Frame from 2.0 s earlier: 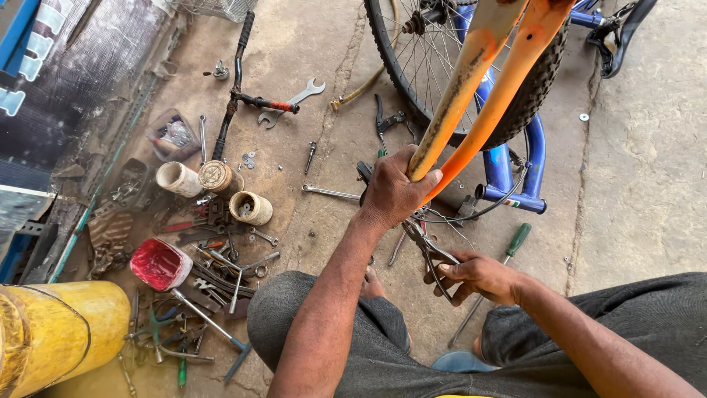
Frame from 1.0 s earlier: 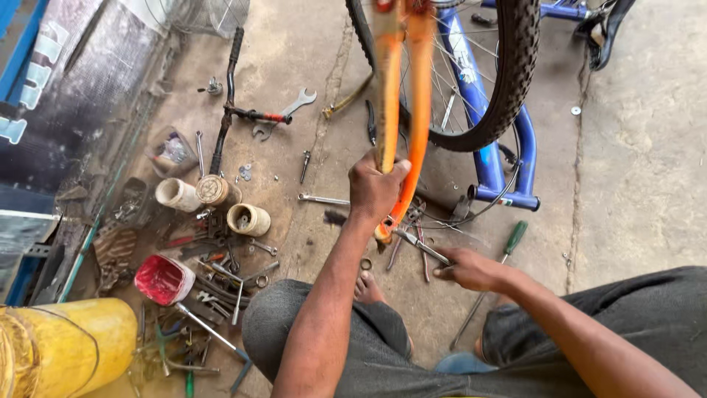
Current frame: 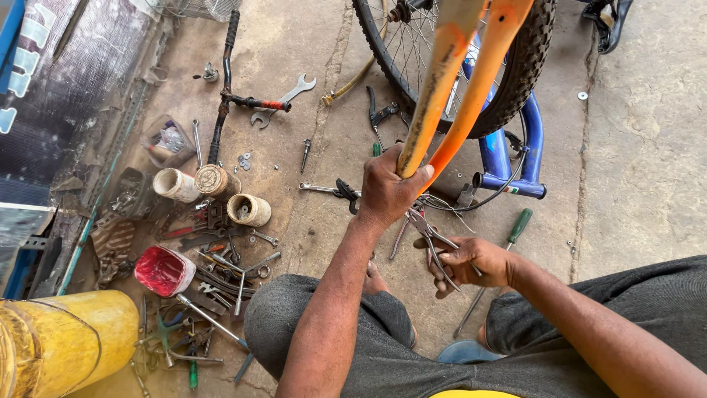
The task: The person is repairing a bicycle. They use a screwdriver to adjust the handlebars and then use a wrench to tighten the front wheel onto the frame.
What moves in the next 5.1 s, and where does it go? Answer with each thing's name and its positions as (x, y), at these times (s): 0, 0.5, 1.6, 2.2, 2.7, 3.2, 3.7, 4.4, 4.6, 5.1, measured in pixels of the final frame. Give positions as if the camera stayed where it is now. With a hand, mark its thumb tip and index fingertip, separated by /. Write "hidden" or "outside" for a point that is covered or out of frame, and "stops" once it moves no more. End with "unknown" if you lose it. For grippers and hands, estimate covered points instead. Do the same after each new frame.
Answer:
orange bicycle fork: (451, 111) (434, 108) (444, 106) (429, 100) (445, 99) (433, 103) (463, 113) (441, 110) (399, 134) (408, 164)
silver pliers: (432, 240) (432, 234) (434, 233) (433, 242) (436, 234) (440, 252) (430, 245) stops
metal brake caliper: (348, 195) (346, 194) (350, 191) (349, 199) (353, 201) (357, 225) (380, 217) (370, 244) (370, 190) (397, 216)
left hand: (428, 166)/(421, 163) (423, 160)/(415, 157) (429, 165)/(421, 162) (420, 157)/(413, 160) (432, 162)/(424, 162) (431, 163)/(419, 168) (466, 159)/(450, 155) (460, 152)/(440, 151) (420, 134)/(402, 133) (414, 139)/(403, 133)
right hand: (440, 254)/(419, 250) (446, 258)/(429, 251) (450, 246)/(418, 251) (442, 266)/(431, 265) (440, 265)/(435, 239) (428, 232)/(428, 232) (433, 226)/(434, 225) (427, 232)/(429, 224) (426, 241)/(425, 223) (418, 195)/(414, 193)

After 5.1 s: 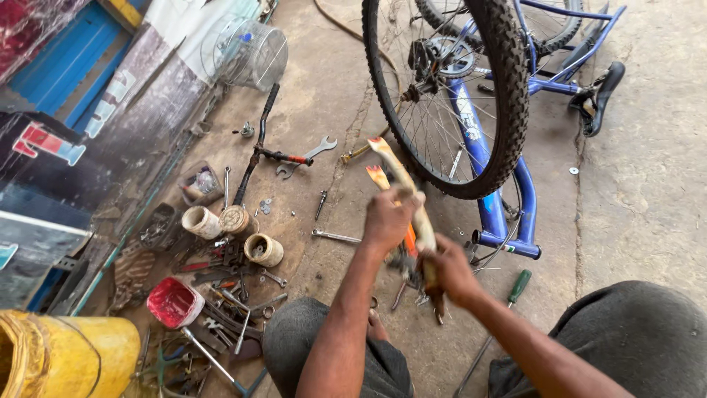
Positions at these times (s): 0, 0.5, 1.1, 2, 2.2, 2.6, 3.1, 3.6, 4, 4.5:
orange bicycle fork: (411, 216) (424, 206) (388, 211) (392, 199) (391, 199) (396, 193) (390, 197) (377, 190) (379, 195) (376, 190)
silver pliers: (424, 296) (424, 296) (424, 296) (424, 296) (424, 296) (424, 296) (424, 296) (424, 296) (425, 296) (446, 220)
metal brake caliper: (400, 263) (409, 202) (345, 205) (360, 191) (357, 189) (363, 174) (355, 180) (343, 176) stops
left hand: (416, 194)/(407, 189) (421, 226)/(412, 223) (350, 194)/(371, 197) (398, 206)/(367, 212) (402, 208)/(406, 227) (395, 198)/(405, 211) (398, 210)/(403, 225) (401, 212)/(377, 215) (392, 209)/(379, 219) (388, 209)/(377, 212)
right hand: (419, 244)/(416, 243) (432, 205)/(424, 216) (417, 229)/(416, 233) (409, 218)/(405, 227) (412, 225)/(407, 219) (459, 231)/(461, 220) (458, 240)/(455, 235) (441, 296)/(427, 274) (439, 305)/(433, 294) (476, 269)/(460, 257)

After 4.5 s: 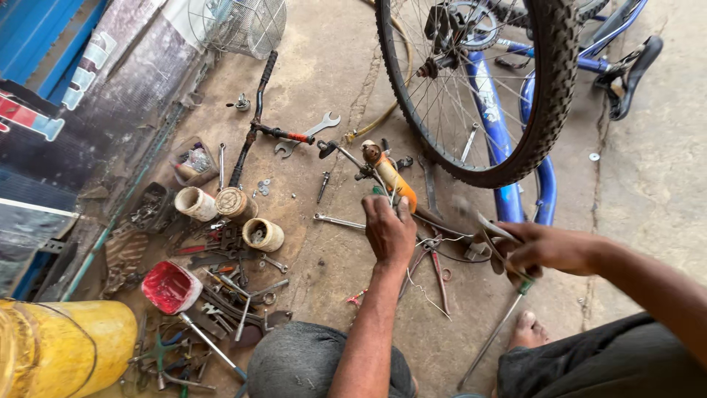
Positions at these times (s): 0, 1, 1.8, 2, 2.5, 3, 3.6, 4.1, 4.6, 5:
orange bicycle fork: (392, 179) (395, 178) (398, 177) (397, 176) (400, 174) (404, 173) (403, 171) (411, 166) (414, 169) (406, 177)
silver pliers: (492, 234) (428, 196) (415, 196) (414, 196) (416, 196) (423, 194) (425, 190) (432, 184) (432, 190) hidden
metal brake caliper: (353, 161) (356, 159) (359, 160) (360, 158) (361, 156) (366, 153) (367, 151) (376, 141) (376, 139) (363, 155)
left hand: (405, 200)/(393, 204) (404, 203)/(398, 204) (407, 203)/(401, 205) (407, 203)/(401, 205) (408, 205)/(402, 205) (407, 197)/(399, 192) (406, 201)/(400, 191) (412, 199)/(404, 189) (414, 203)/(409, 192) (403, 199)/(398, 194)
right hand: (499, 269)/(482, 254) (445, 226)/(435, 203) (433, 220)/(420, 201) (429, 221)/(421, 207) (418, 217)/(421, 224) (420, 216)/(417, 221) (414, 214)/(417, 228) (420, 216)/(420, 229) (420, 217)/(419, 225) (447, 218)/(442, 198)

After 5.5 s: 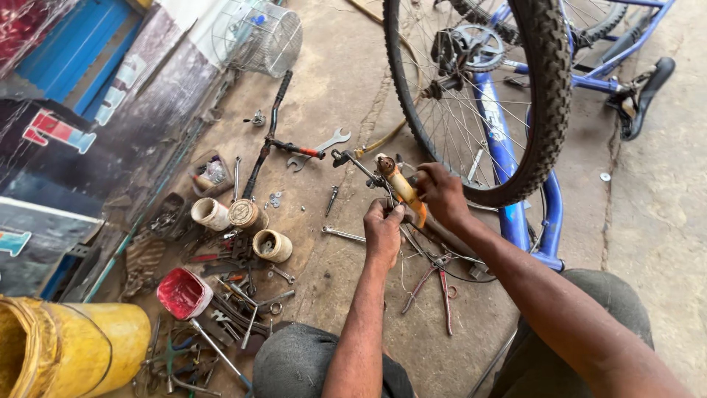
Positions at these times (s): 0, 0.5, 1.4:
orange bicycle fork: (405, 191) (411, 183) (431, 173)
metal brake caliper: (362, 170) (376, 164) (171, 230)
left hand: (404, 206)/(402, 205) (409, 205)/(406, 202) (198, 248)/(193, 245)
right hand: (421, 175)/(420, 172) (426, 164)/(414, 180) (434, 172)/(434, 162)

